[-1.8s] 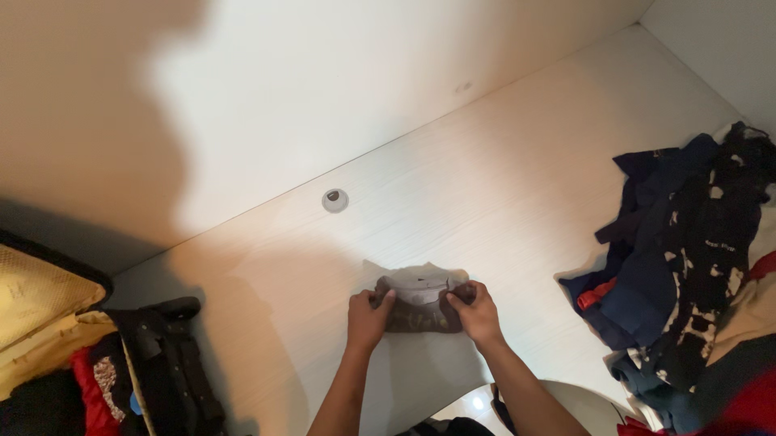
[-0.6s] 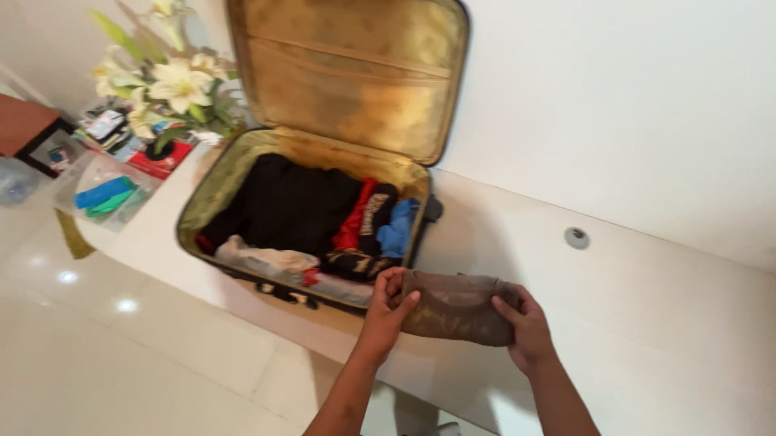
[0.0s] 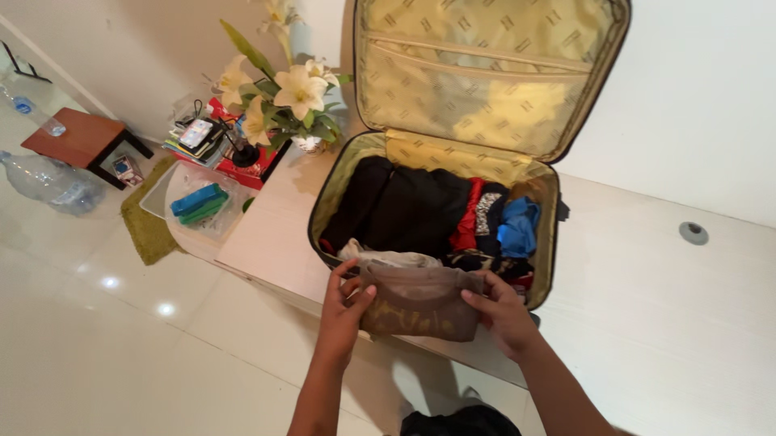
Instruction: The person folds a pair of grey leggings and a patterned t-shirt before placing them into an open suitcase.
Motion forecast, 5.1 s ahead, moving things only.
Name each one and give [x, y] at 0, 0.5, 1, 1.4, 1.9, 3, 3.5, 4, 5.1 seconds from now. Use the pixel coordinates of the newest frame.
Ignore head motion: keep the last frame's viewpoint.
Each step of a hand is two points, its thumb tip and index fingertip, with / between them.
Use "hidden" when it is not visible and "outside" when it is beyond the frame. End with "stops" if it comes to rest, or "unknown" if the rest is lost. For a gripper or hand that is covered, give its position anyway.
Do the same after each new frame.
folded grey leggings: [417, 302] [391, 246] [398, 195] [402, 188] [397, 185] [404, 189] [404, 189] hidden hidden
left hand: [376, 289]/[358, 258] [351, 225]/[341, 205] [366, 174]/[363, 159] [374, 165]/[368, 152] [409, 206]/[409, 178] [399, 211]/[402, 184] [452, 344]/[472, 329] [505, 408]/[522, 398] outside
right hand: [467, 291]/[465, 278] [431, 237]/[431, 232] [426, 190]/[428, 189] [425, 186]/[435, 189] [423, 191]/[446, 176] [403, 225]/[422, 194] [446, 347]/[461, 330] outside outside

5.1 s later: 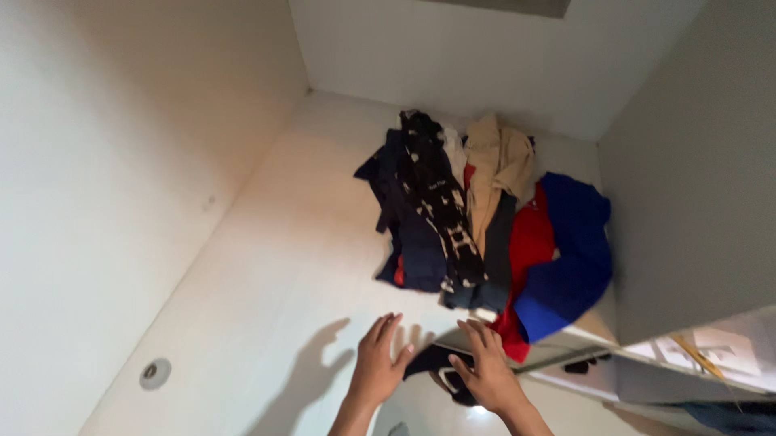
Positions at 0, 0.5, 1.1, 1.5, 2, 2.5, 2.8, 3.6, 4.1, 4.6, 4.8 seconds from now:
black t-shirt with white splotches: [436, 200] [436, 200] [438, 187] [433, 180] [414, 243] [393, 284] [367, 317] [313, 401] [319, 400] [301, 387] [302, 392]
left hand: [409, 348]/[397, 317] [413, 313]/[399, 293] [436, 285]/[423, 276] [429, 259]/[424, 246] [352, 311]/[352, 305] [320, 410]/[314, 402] [309, 422]/[299, 414] [303, 434]/[300, 416] [259, 416]/[267, 408] [243, 394]/[219, 395] [276, 382]/[227, 357]
right hand: [451, 359]/[462, 320] [462, 283]/[467, 259] [464, 234]/[465, 230] [432, 246]/[422, 201] [394, 277]/[391, 257] [396, 289]/[396, 290] [362, 331]/[363, 323] [323, 417]/[323, 417] [320, 343]/[317, 334] [321, 312]/[315, 316] [305, 336]/[290, 339]

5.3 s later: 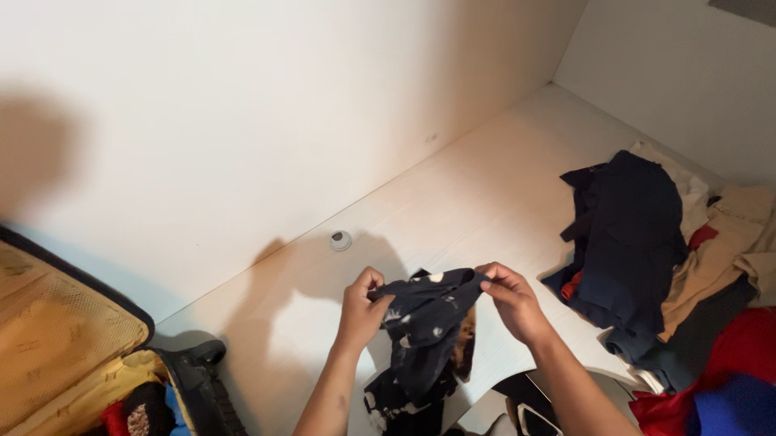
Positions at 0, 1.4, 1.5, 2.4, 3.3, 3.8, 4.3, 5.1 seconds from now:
black t-shirt with white splotches: [424, 333] [409, 338] [406, 358] [396, 346] [371, 315] [270, 349] [413, 266] [455, 261]
left hand: [392, 294]/[381, 292] [394, 302]/[372, 303] [422, 320]/[414, 333] [361, 347]/[361, 325] [249, 300]/[259, 283] [170, 288]/[164, 255] [411, 165]/[393, 137] [375, 322]/[364, 303]
right hand: [483, 283]/[487, 288] [442, 324]/[448, 316] [406, 362]/[401, 337] [455, 316]/[469, 307] [475, 314]/[470, 314] [412, 428]/[405, 416] [488, 296]/[490, 302] [546, 275]/[546, 278]

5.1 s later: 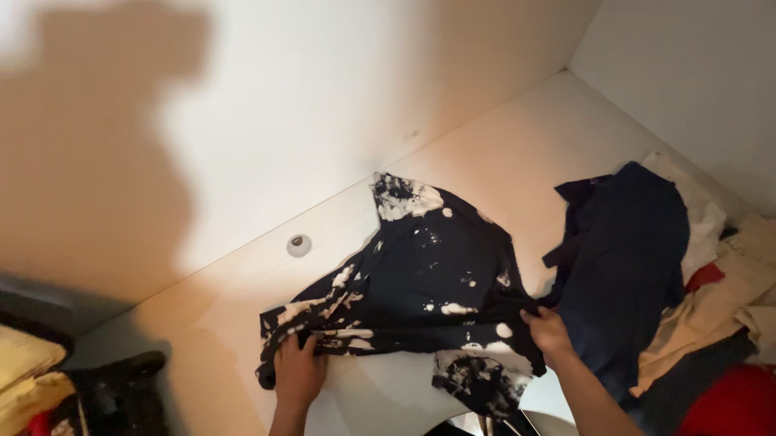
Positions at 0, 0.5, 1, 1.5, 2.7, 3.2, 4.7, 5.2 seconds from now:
black t-shirt with white splotches: [424, 288] [417, 321] [397, 322] [391, 298] [389, 273] [395, 276] [378, 319] [381, 325]
left hand: [327, 353]/[317, 331] [299, 343]/[277, 321] [320, 336]/[281, 305] [315, 312]/[285, 266] [279, 370]/[270, 347] [282, 327]/[280, 308] outside/[260, 430] outside
right hand: [524, 312]/[524, 312] [526, 385]/[534, 372] [432, 323]/[428, 285] [427, 293]/[440, 253] [435, 272]/[447, 243] [452, 370]/[451, 345] [508, 425]/[494, 367] [524, 422]/[509, 380]

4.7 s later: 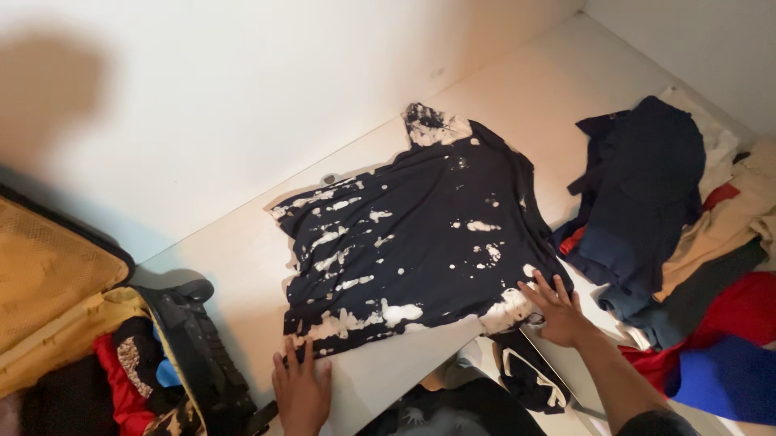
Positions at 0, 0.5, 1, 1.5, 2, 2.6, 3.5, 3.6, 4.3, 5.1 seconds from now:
black t-shirt with white splotches: [412, 242] [416, 246] [413, 250] [419, 255] [415, 251] [418, 242] [414, 238] [415, 243] [403, 223] [404, 225]
left hand: [329, 364]/[309, 337] [345, 361]/[316, 367] [348, 257]/[331, 236] [352, 282]/[333, 271] [333, 228]/[315, 209] [333, 218]/[308, 205] [358, 284]/[333, 268] [360, 300]/[335, 283] [332, 236]/[310, 221] [333, 326]/[324, 304]
right hand: [533, 334]/[520, 286] [549, 328]/[535, 294] [488, 233]/[484, 204] [496, 243]/[498, 226] [442, 177]/[438, 157] [434, 178]/[433, 151] [460, 237]/[463, 208] [471, 259]/[475, 228] [449, 213]/[454, 188] [505, 329]/[492, 303]

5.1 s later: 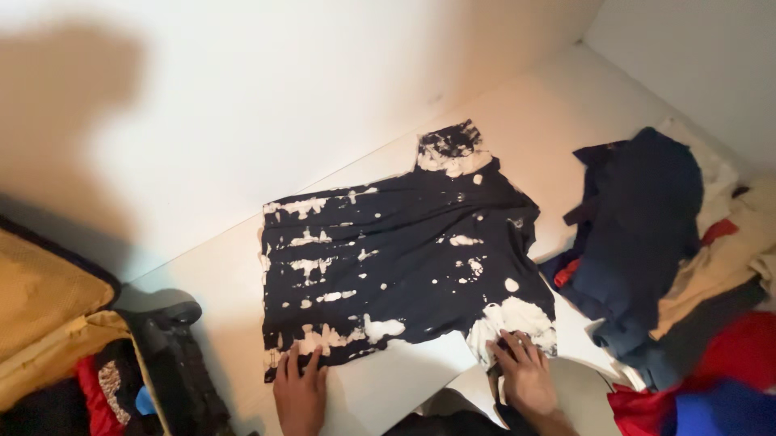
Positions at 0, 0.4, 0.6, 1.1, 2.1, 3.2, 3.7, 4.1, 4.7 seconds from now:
black t-shirt with white splotches: [400, 260] [398, 266] [408, 268] [405, 284] [397, 278] [375, 270] [374, 266] [371, 266] [385, 272]
left hand: [326, 368]/[317, 345] [312, 380]/[312, 362] [308, 378]/[312, 363] [299, 371]/[276, 361] [358, 370]/[324, 346] [298, 346]/[259, 347] [299, 338]/[263, 337] [300, 330]/[264, 329] [353, 328]/[316, 317]
right hand: [505, 370]/[491, 342] [512, 378]/[513, 343] [520, 358]/[513, 344] [496, 407]/[494, 404] [413, 252]/[416, 222] [308, 214]/[302, 188] [287, 264]/[267, 242] [325, 225]/[312, 209] [361, 211]/[352, 186]

